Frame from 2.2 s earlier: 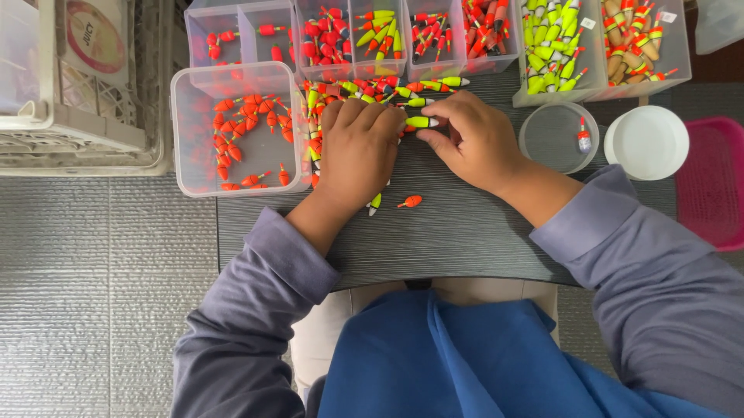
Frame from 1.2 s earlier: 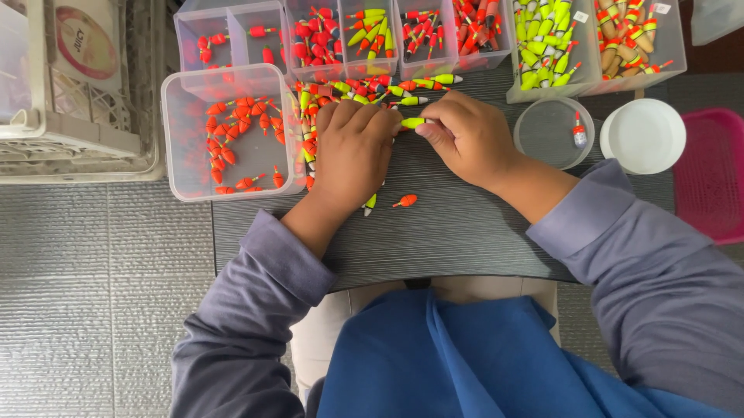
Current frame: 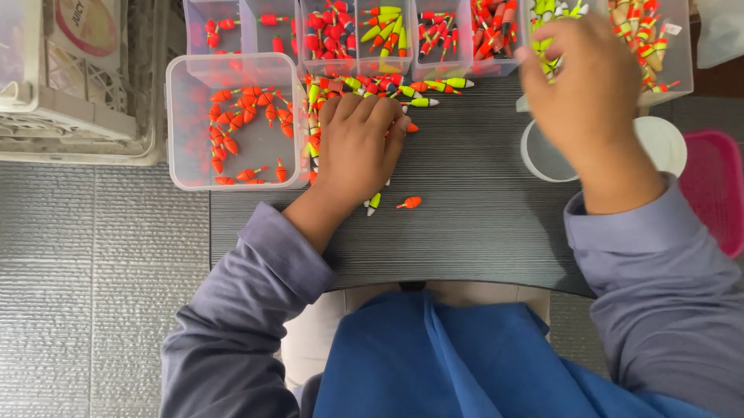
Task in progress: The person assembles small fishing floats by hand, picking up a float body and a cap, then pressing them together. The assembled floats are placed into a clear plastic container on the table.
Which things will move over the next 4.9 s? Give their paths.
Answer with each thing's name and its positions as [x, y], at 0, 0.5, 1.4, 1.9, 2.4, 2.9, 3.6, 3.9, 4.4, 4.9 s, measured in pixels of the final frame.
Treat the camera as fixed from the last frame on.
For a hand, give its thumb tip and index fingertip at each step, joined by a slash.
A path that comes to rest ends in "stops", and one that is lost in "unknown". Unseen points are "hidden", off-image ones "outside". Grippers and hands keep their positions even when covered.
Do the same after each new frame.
yellow float with white tip: [423, 102] [419, 112] [426, 120] [428, 124] [426, 121] [425, 122] [426, 125] stops
left hand: [403, 118]/[395, 122] [405, 122]/[403, 105] [407, 120]/[404, 121] [412, 121]/[406, 123] [409, 120]/[408, 123] [402, 117]/[407, 121] [407, 120]/[412, 126] [421, 129]/[413, 122] [416, 128]/[410, 130] [418, 129]/[410, 131]
right hand: [526, 50]/[538, 40] [428, 118]/[432, 104] [421, 135]/[429, 105] [430, 128]/[433, 111] [435, 124]/[438, 116] [429, 126]/[434, 112] [433, 126]/[441, 124] [433, 128]/[441, 126] stops

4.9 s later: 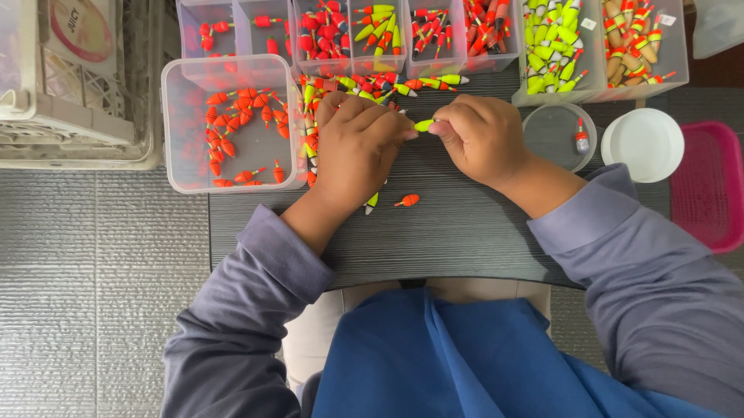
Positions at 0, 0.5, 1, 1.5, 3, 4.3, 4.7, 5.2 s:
yellow float with white tip: [425, 125] [423, 125] [535, 10] hidden hidden hidden hidden hidden
left hand: [414, 126]/[406, 128] [411, 121]/[403, 126] [413, 117]/[409, 86] [393, 113]/[407, 93] [411, 125]/[405, 122] [414, 128]/[411, 118] stops
right hand: [434, 124]/[442, 125] [430, 122]/[439, 124] [543, 19]/[553, 14] [460, 105]/[465, 85] [431, 115]/[428, 135] [435, 108]/[429, 131] stops

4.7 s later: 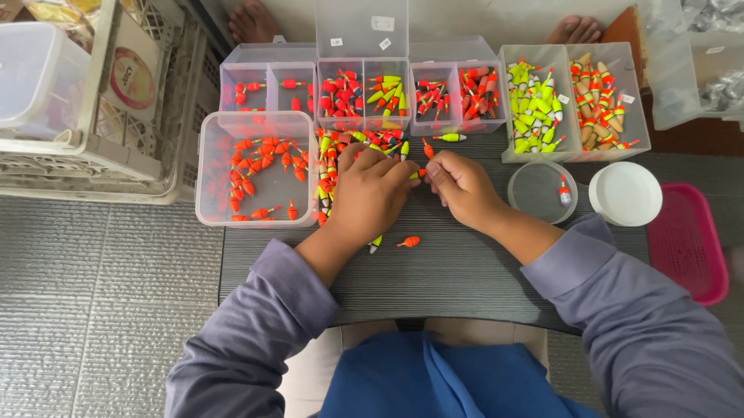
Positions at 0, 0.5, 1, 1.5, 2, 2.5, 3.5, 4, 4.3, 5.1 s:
yellow float with orange cap: [416, 174] [417, 173] [417, 171] [416, 171] [415, 172] [415, 172] [413, 152] hidden hidden hidden
orange fishing float: [428, 149] [428, 149] [428, 149] [428, 149] [428, 149] [428, 149] [428, 149] [428, 149] [428, 149] [415, 157]
left hand: [416, 177]/[413, 169] [416, 177]/[414, 169] [415, 174]/[411, 166] [414, 171]/[409, 167] [414, 175]/[409, 168] [415, 175]/[408, 169] [420, 174]/[414, 167] [431, 224]/[432, 218] [420, 195]/[420, 189] [419, 203]/[416, 194]
right hand: [434, 162]/[429, 179] [434, 160]/[429, 178] [434, 160]/[429, 179] [434, 160]/[428, 176] [433, 159]/[427, 176] [432, 162]/[427, 178] [431, 143]/[422, 160] [422, 139]/[415, 127] [440, 158]/[438, 145] [425, 162]/[428, 157]

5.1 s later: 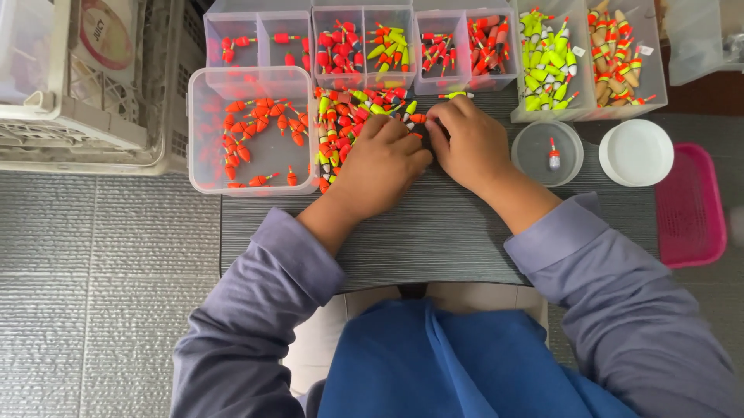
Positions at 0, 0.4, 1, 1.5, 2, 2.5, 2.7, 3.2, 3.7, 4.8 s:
orange fishing float: [417, 118] [415, 132] [416, 135] [414, 139] [414, 137] [415, 136] [415, 136] [416, 136] stops
left hand: [422, 167]/[419, 159] [414, 131]/[406, 125] [421, 139]/[414, 128] [422, 143]/[411, 131] [420, 141]/[411, 130] [418, 142]/[409, 133] [419, 143]/[409, 133] [419, 141]/[408, 135] [420, 142]/[405, 137] [421, 138]/[413, 135]
right hand: [429, 124]/[432, 118] [425, 133]/[425, 132] [431, 124]/[423, 137] stops

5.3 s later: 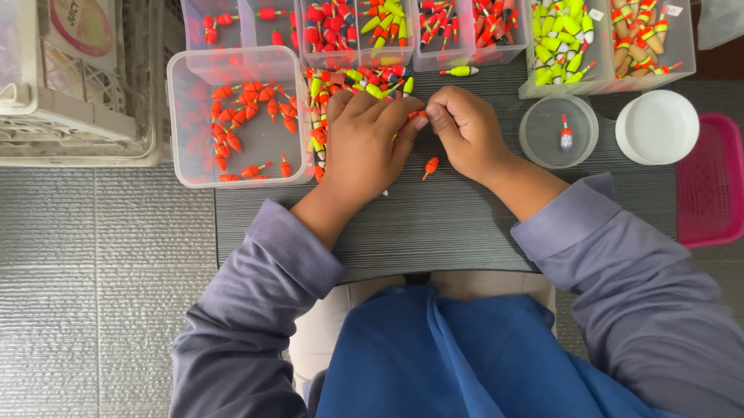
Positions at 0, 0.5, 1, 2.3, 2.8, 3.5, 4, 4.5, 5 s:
left hand: [420, 120]/[419, 109] [428, 129]/[417, 120] [277, 94]/[243, 97] [408, 118]/[402, 119] [407, 117]/[402, 117] [402, 116]/[398, 118] [400, 114]/[396, 118] [390, 120]/[395, 120] [392, 111]/[395, 125]
right hand: [433, 99]/[430, 120] [458, 88]/[438, 104] [424, 124]/[420, 106] [421, 113]/[425, 103] [422, 108]/[423, 108] [408, 128]/[415, 110] [410, 123]/[415, 113] [415, 117]/[418, 118] [420, 113]/[419, 123]

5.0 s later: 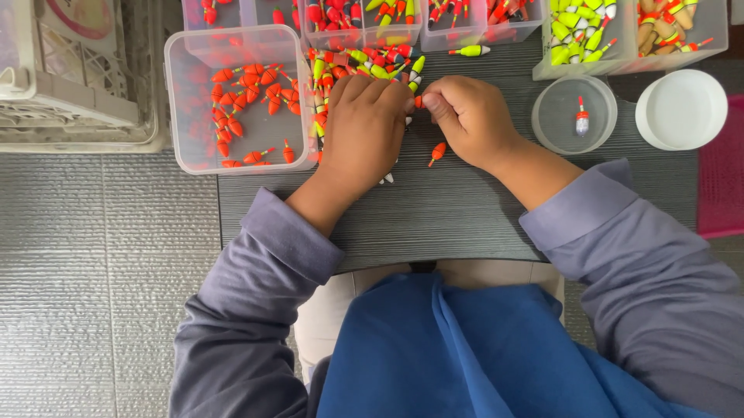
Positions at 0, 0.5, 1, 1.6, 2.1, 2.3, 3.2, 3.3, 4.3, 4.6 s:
left hand: [399, 95]/[402, 110] [403, 91]/[399, 110] [401, 91]/[401, 110] [401, 93]/[402, 107] [404, 90]/[401, 107] [401, 96]/[399, 104] [405, 94]/[398, 107] [404, 91]/[400, 110] [266, 60]/[255, 59] [418, 131]/[408, 133]
right hand: [428, 96]/[427, 108] [424, 101]/[427, 97] [420, 105]/[430, 101] [424, 104]/[428, 102] [422, 106]/[425, 100] [413, 112]/[427, 91] [417, 107]/[424, 89] [419, 103]/[423, 96] [422, 112]/[407, 110] [414, 118]/[404, 102]

